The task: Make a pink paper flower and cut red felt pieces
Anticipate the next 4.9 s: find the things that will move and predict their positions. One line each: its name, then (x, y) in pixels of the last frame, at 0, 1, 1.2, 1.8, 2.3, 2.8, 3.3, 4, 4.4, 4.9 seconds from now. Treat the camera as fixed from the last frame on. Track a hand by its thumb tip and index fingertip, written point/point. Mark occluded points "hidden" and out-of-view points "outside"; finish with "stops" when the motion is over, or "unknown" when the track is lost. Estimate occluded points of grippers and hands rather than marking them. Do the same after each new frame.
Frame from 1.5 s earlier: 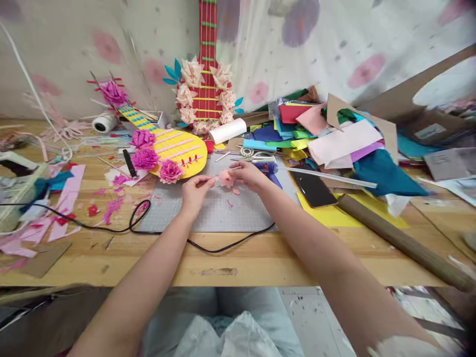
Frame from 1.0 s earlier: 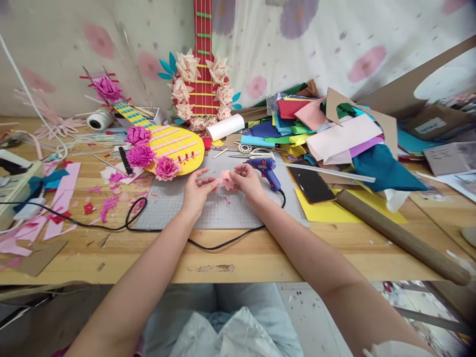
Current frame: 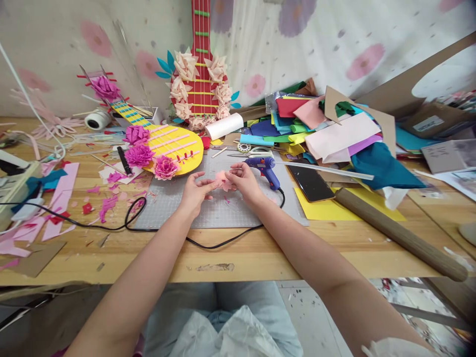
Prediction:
left hand: (220, 182)/(206, 174) (223, 180)/(210, 174) (221, 177)/(211, 173) (216, 177)/(216, 174) unknown
right hand: (225, 173)/(233, 168) (225, 173)/(232, 168) (225, 172)/(231, 168) (226, 169)/(234, 167) (222, 170)/(225, 164) (234, 187)/(234, 179) (233, 188)/(235, 183) (235, 189)/(238, 182) stops

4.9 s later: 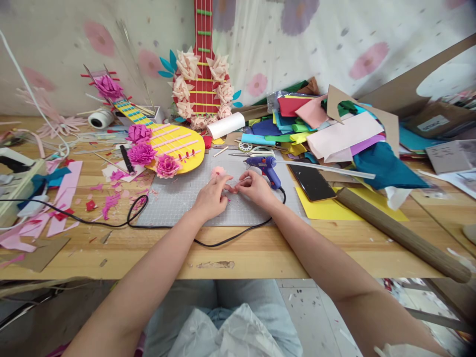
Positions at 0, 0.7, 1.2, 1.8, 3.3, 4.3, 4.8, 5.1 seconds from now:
blue hot glue gun: (266, 166) (266, 166) (266, 167) (269, 162) (249, 175) (262, 163) stops
small pink paper petal: (231, 188) (227, 184) (216, 180) (215, 179) (216, 180) (211, 175) stops
left hand: (222, 197)/(234, 179) (231, 186)/(227, 182) (220, 179)/(217, 178) (218, 179)/(215, 178) (219, 179)/(217, 178) (211, 172)/(205, 174) stops
right hand: (237, 188)/(240, 181) (231, 184)/(235, 176) (271, 179)/(280, 179) (258, 168)/(258, 175) (239, 183)/(240, 179) (254, 169)/(261, 170) (236, 177)/(242, 174) (218, 168)/(222, 163)

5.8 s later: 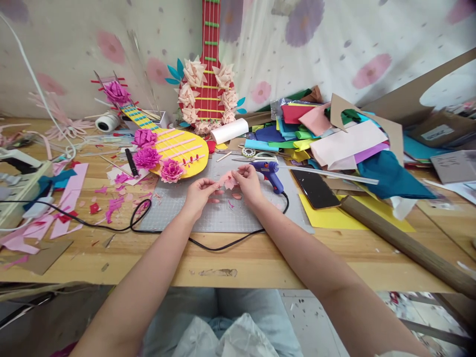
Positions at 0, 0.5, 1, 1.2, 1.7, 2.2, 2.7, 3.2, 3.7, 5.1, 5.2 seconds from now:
left hand: (223, 182)/(215, 183) (223, 183)/(210, 184) (222, 183)/(209, 181) (222, 183)/(209, 181) (224, 181)/(209, 181) (220, 183)/(220, 181) (221, 184)/(221, 181) (204, 175)/(209, 175) (210, 176)/(210, 181) (231, 201)/(239, 197) (231, 200)/(238, 198)
right hand: (232, 171)/(239, 169) (229, 173)/(237, 171) (230, 173)/(237, 172) (229, 173)/(237, 171) (227, 174)/(235, 172) (228, 173)/(236, 172) (228, 172)/(236, 171) (229, 176)/(235, 172) (241, 187)/(241, 180) (239, 193)/(246, 184) (241, 190)/(249, 182)

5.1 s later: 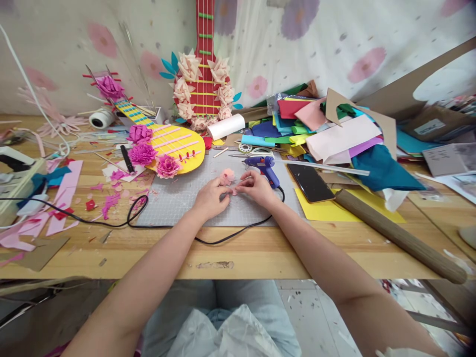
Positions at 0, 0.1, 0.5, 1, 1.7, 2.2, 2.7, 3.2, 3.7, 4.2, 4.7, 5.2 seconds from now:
blue hot glue gun: (264, 166) (264, 166) (264, 166) (264, 166) (264, 166) (270, 160) (249, 178) (248, 178) (248, 177) (248, 178) (262, 164) (263, 164)
small pink paper petal: (234, 190) (234, 191) (232, 184) (231, 184) (219, 179) (217, 179) (218, 181) (218, 182) (219, 180) (218, 181) (211, 173) (208, 172)
left hand: (228, 196)/(236, 193) (228, 195)/(235, 194) (230, 188)/(229, 184) (228, 186)/(225, 179) (221, 178)/(218, 178) (219, 177)/(217, 180) (218, 178)/(217, 180) (218, 178)/(217, 180) (219, 178)/(218, 181) (219, 177)/(217, 180) (212, 171)/(211, 172) (210, 170)/(207, 170)
right hand: (235, 188)/(243, 180) (237, 185)/(245, 177) (234, 187)/(239, 178) (235, 185)/(238, 177) (268, 177)/(276, 176) (257, 167)/(259, 172) (240, 186)/(240, 181) (240, 186)/(239, 181) (240, 185)/(238, 179) (241, 187)/(240, 182) (254, 169)/(260, 170) (243, 182)/(247, 177)

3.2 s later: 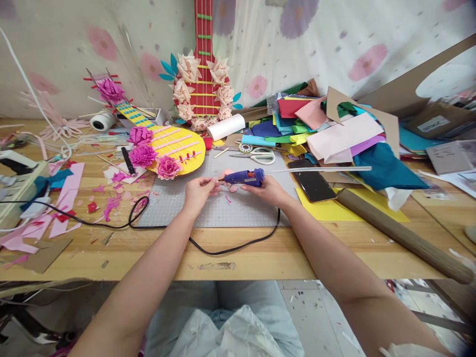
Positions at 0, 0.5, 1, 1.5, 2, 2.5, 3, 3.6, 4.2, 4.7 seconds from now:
blue hot glue gun: (248, 178) (249, 177) (249, 178) (263, 164) stops
small pink paper petal: (219, 182) (219, 181) (218, 182) (211, 174) (208, 173) (208, 173) (219, 178) (226, 179) hidden hidden
left hand: (219, 178)/(218, 181) (220, 179)/(219, 181) (219, 178)/(218, 181) (213, 172)/(211, 173) (210, 171)/(208, 171) (210, 171)/(206, 172) (216, 179)/(216, 179) (224, 183)/(225, 185) (225, 185)/(226, 187) (225, 187)/(227, 188)
right hand: (240, 187)/(240, 182) (241, 185)/(239, 179) (242, 187)/(241, 182) (254, 169)/(261, 171) (244, 183)/(248, 177) (224, 173)/(227, 167) (231, 175)/(235, 171) stops

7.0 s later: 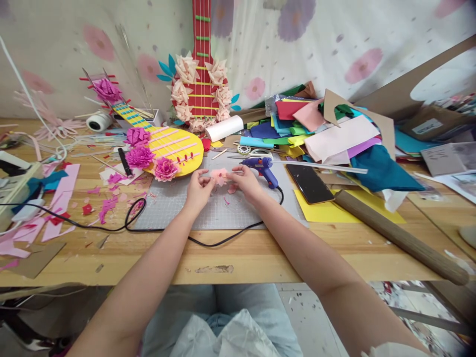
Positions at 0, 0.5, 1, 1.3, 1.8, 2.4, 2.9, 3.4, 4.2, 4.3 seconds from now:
small pink paper petal: hidden (231, 191) (225, 186) (223, 185) (224, 189) (223, 182) (221, 184) (220, 184) (220, 184) (222, 181)
left hand: (216, 178)/(209, 172) (208, 179)/(204, 169) (224, 188)/(219, 178) (224, 185)/(215, 178) (223, 191)/(218, 180) (221, 184)/(214, 177) (219, 182)/(212, 176) (219, 184)/(214, 177) (223, 191)/(216, 175) (225, 187)/(218, 175)
right hand: (227, 174)/(234, 170) (232, 192)/(234, 182) (224, 187)/(230, 180) (223, 187)/(228, 179) (230, 184)/(235, 176) (222, 184)/(231, 177) (222, 190)/(229, 179) (221, 190)/(229, 182) (220, 186)/(225, 178) (221, 182)/(228, 176)

